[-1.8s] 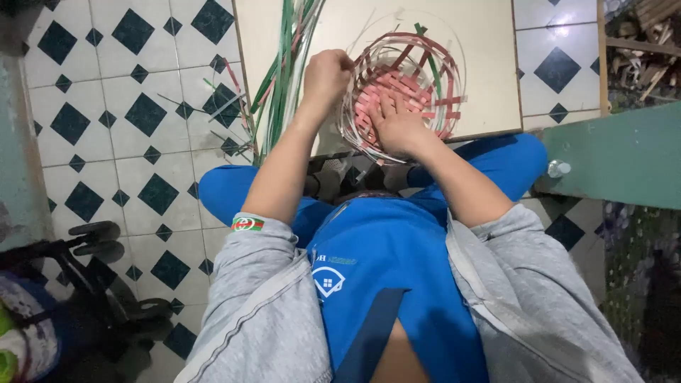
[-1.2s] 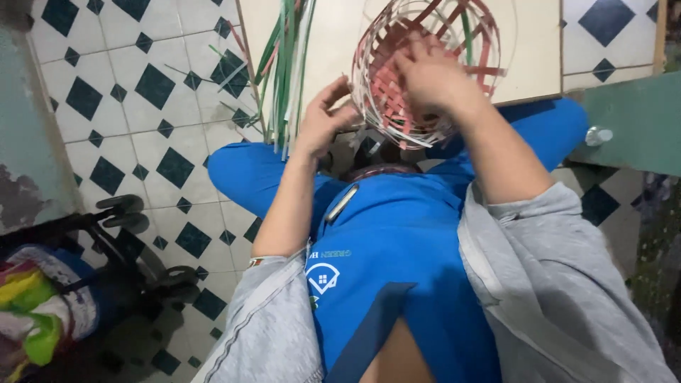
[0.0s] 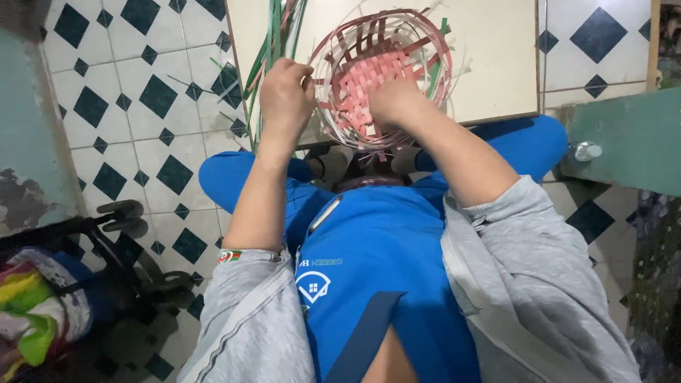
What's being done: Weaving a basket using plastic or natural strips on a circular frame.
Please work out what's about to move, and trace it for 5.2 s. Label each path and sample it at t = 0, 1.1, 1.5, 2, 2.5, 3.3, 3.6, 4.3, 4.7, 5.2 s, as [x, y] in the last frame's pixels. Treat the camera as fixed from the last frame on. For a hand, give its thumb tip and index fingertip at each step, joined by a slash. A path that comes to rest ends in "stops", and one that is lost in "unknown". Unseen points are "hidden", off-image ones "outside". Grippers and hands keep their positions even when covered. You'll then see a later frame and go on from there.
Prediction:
pink and white woven basket: [381, 81] [384, 78] [385, 77] [383, 77] [382, 77] [392, 71] [399, 68] [361, 84] stops
left hand: [309, 76]/[312, 70] [331, 79]/[337, 59] [291, 69]/[309, 72] [316, 51]/[327, 53] [318, 46]/[330, 47] [311, 53]/[322, 44] [387, 91]/[389, 86] [363, 137]/[394, 99] [368, 143]/[389, 99] [360, 137]/[379, 110]
right hand: [397, 106]/[368, 86] [391, 100]/[367, 81] [393, 100]/[367, 80] [392, 100]/[366, 83] [384, 102]/[365, 82] [343, 28]/[342, 27] unknown

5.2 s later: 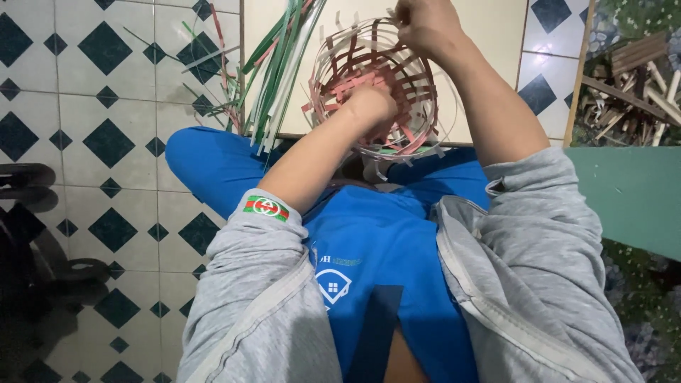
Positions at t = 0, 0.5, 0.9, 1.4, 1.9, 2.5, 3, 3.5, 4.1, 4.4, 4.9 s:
left hand: [367, 140]/[385, 118] [369, 137]/[387, 121] [401, 112]/[399, 54] [385, 109]/[402, 41] [370, 102]/[396, 48] [381, 118]/[396, 42] [369, 138]/[373, 122] [368, 125]/[382, 101] [371, 96]/[385, 70] [372, 102]/[376, 101] [365, 128]/[387, 89]
right hand: [414, 34]/[399, 29] [397, 30]/[395, 31] [402, 26]/[397, 27] [402, 23]/[400, 27] [404, 28]/[402, 30] [408, 26]/[402, 25] [388, 40]/[392, 48] [403, 39]/[403, 49] [390, 40]/[399, 49] [393, 60]/[395, 60] [390, 61]/[383, 67]

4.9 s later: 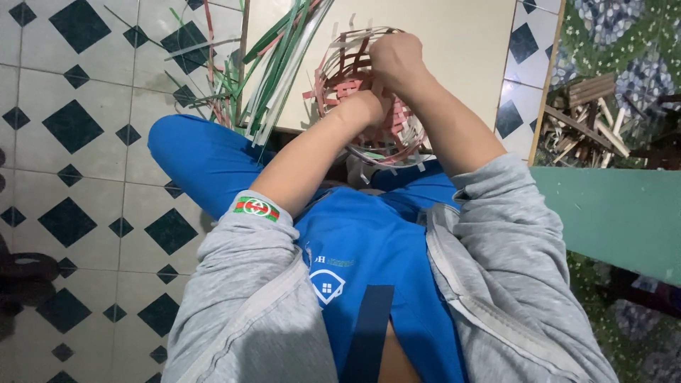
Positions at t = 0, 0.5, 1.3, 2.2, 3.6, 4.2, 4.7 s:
left hand: [365, 129]/[387, 94] [365, 134]/[381, 114] [356, 133]/[381, 113] [367, 139]/[386, 104] [354, 138]/[380, 111] [363, 124]/[387, 95] [360, 135]/[387, 100]
right hand: [392, 68]/[386, 73] [397, 61]/[394, 61] [344, 39]/[341, 38] [350, 48]/[350, 50] [361, 72]/[361, 75] [453, 136]/[435, 146] [462, 160]/[438, 166]

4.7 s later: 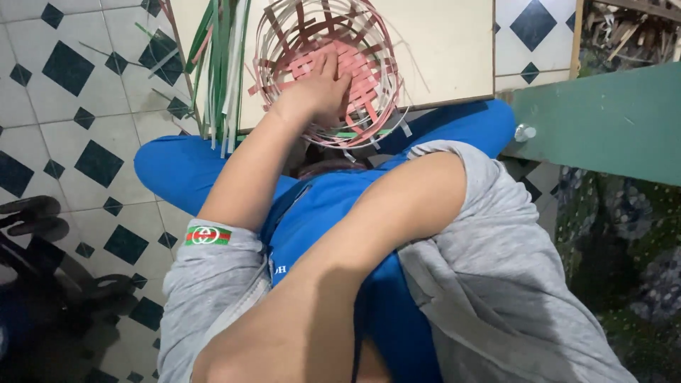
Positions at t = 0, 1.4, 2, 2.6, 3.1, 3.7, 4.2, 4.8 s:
pink and white woven basket: [328, 70] [329, 37] [333, 57] [351, 73] [353, 80] [344, 56] [362, 80] [341, 62]
left hand: [328, 117]/[351, 67] [250, 45]/outside [238, 58]/[226, 35] [296, 52]/[285, 22] [296, 24]/outside [274, 34]/outside [332, 97]/[339, 75] [348, 133]/[357, 98]
right hand: [368, 172]/[354, 177] [429, 63]/[456, 2] [426, 72]/[426, 55] [381, 122]/[363, 122] [343, 144]/[312, 97] [399, 94]/[406, 68] [472, 43]/[484, 14] outside

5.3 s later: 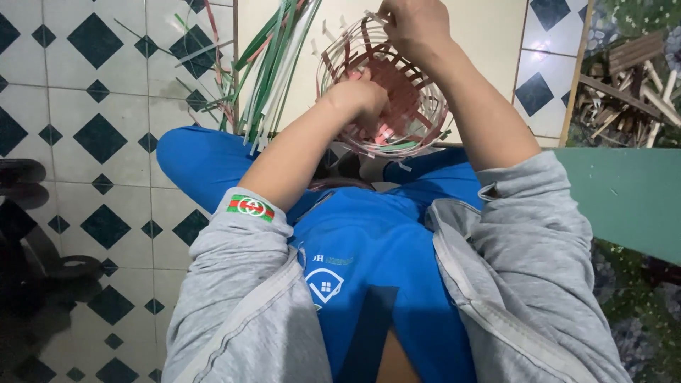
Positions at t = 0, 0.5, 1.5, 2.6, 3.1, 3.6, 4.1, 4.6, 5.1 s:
right hand: [391, 23]/[382, 15] [389, 33]/[378, 30] [385, 34]/[381, 35] [376, 36]/[376, 39] [378, 41]/[374, 43] [375, 46]/[369, 47] [459, 23]/[455, 15] [386, 47]/[384, 44] [380, 50]/[379, 49]

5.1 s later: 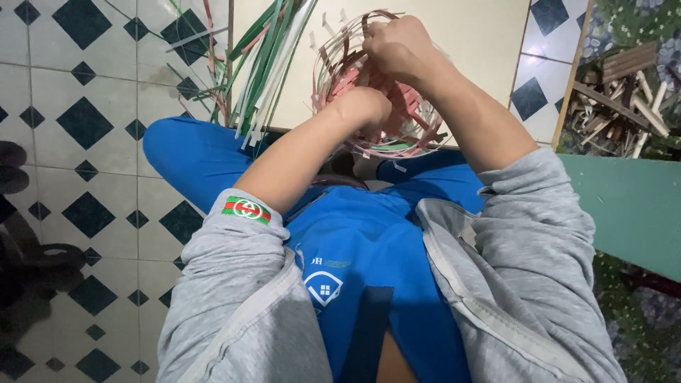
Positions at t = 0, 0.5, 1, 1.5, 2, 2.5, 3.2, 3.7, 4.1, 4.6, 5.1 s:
left hand: [370, 139]/[371, 120] [367, 138]/[365, 128] [369, 139]/[369, 123] [366, 137]/[368, 124] [365, 137]/[367, 125] [370, 135]/[370, 124] [363, 129]/[369, 126] [362, 136]/[366, 128] [365, 137]/[368, 126] [359, 135]/[362, 131] [361, 138]/[385, 119]
right hand: [384, 50]/[382, 49] [381, 54]/[375, 36] [387, 42]/[389, 39] [388, 39]/[384, 35] [385, 39]/[383, 42] [381, 44]/[379, 43] [377, 37]/[374, 43] [376, 40]/[371, 40] [376, 42]/[373, 45] [380, 47]/[375, 48] [365, 49]/[367, 42]

